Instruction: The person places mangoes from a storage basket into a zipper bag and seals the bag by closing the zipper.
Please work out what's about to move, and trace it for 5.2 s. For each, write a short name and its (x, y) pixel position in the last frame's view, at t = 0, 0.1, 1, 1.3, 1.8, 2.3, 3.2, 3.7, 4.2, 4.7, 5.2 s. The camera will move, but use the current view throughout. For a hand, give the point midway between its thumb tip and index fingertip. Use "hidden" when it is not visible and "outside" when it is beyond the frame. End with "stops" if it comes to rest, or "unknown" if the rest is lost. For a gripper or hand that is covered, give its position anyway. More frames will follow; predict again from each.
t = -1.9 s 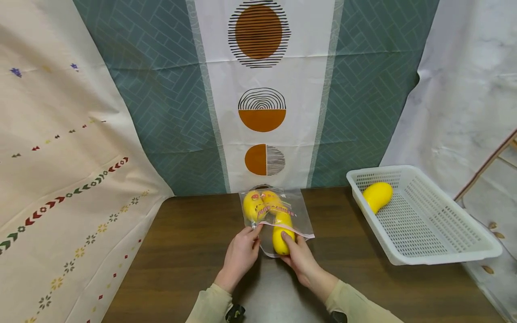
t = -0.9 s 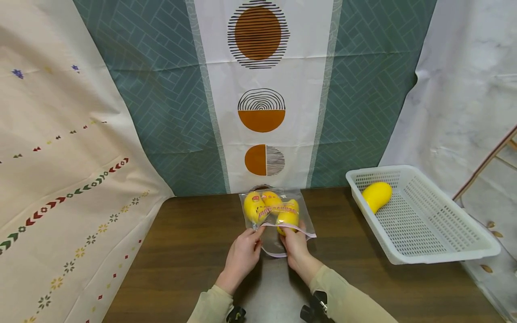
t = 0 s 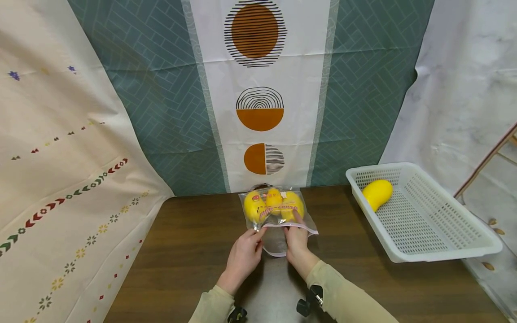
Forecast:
right hand: (290, 213) (289, 213) (284, 215) (281, 225) (283, 235) (291, 234) (301, 233) (310, 227) (320, 224) (330, 219) (345, 211)

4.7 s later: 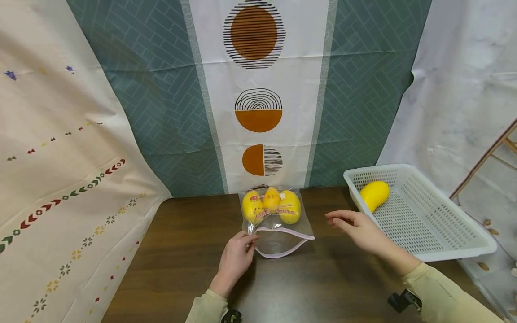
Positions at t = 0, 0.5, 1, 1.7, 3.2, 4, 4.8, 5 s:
right hand: (328, 219) (342, 212) (354, 206) (373, 193) (373, 200) (374, 204) stops

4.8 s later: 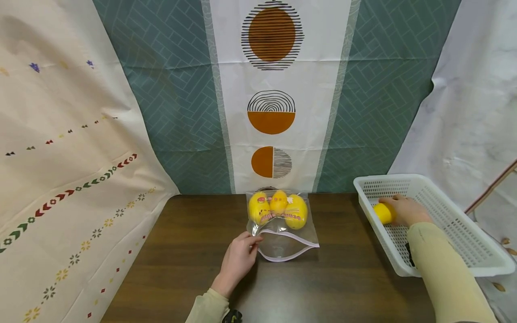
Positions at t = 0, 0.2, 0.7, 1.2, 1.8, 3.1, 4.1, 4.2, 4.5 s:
yellow mango: (387, 212) (386, 211) (386, 213) (390, 216) (400, 206) (355, 208) (300, 247) (296, 251) (287, 257)
right hand: (385, 214) (385, 214) (385, 214) (393, 217) (401, 208) (352, 209) (297, 248) (293, 251) (283, 258)

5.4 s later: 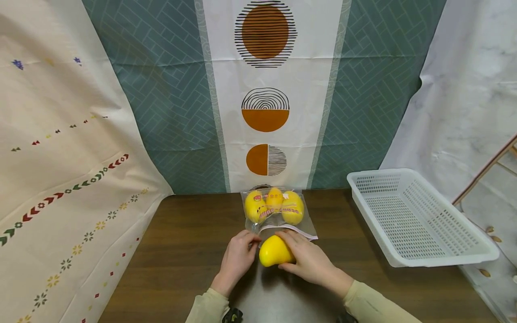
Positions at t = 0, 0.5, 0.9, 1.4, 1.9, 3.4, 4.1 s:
yellow mango: (277, 250) (276, 246) (276, 242) (276, 237) (275, 233) stops
right hand: (275, 250) (276, 246) (275, 243) (273, 237) (273, 239) (272, 257) (264, 249)

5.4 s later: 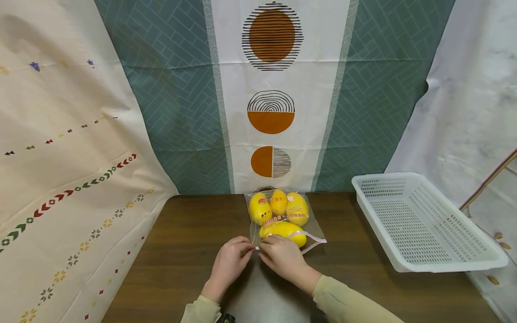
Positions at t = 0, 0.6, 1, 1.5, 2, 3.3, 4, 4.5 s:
right hand: (256, 251) (255, 249) (257, 248) (264, 248) (267, 248) (275, 248) (290, 247) unknown

